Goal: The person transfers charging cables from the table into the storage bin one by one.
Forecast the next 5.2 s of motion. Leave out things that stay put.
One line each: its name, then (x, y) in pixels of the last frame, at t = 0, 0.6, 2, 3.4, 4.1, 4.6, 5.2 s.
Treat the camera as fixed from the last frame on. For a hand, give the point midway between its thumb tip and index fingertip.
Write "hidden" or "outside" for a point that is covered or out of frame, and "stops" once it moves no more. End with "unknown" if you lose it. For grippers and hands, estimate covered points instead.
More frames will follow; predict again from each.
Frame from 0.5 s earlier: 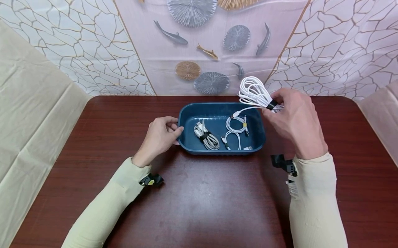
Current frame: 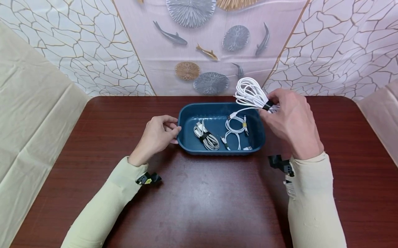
white coiled cable with black strap: (260, 101) (255, 102) (240, 106) (227, 111) (222, 113) (220, 116) (218, 118)
right hand: (267, 104) (261, 106) (248, 110) (235, 115) (230, 117) (228, 118) (226, 121)

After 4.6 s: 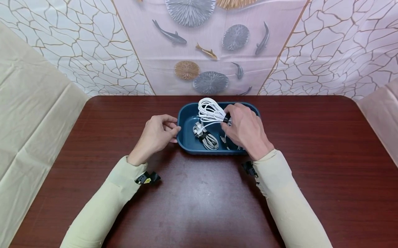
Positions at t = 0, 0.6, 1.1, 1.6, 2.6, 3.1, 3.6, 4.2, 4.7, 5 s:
white coiled cable with black strap: (220, 116) (218, 118) (218, 119) (218, 121) (215, 123) (215, 123) (212, 125) (214, 124) (211, 125) (211, 125)
right hand: (227, 118) (225, 120) (226, 123) (226, 125) (224, 127) (223, 126) (220, 128) (221, 127) (218, 129) (218, 128)

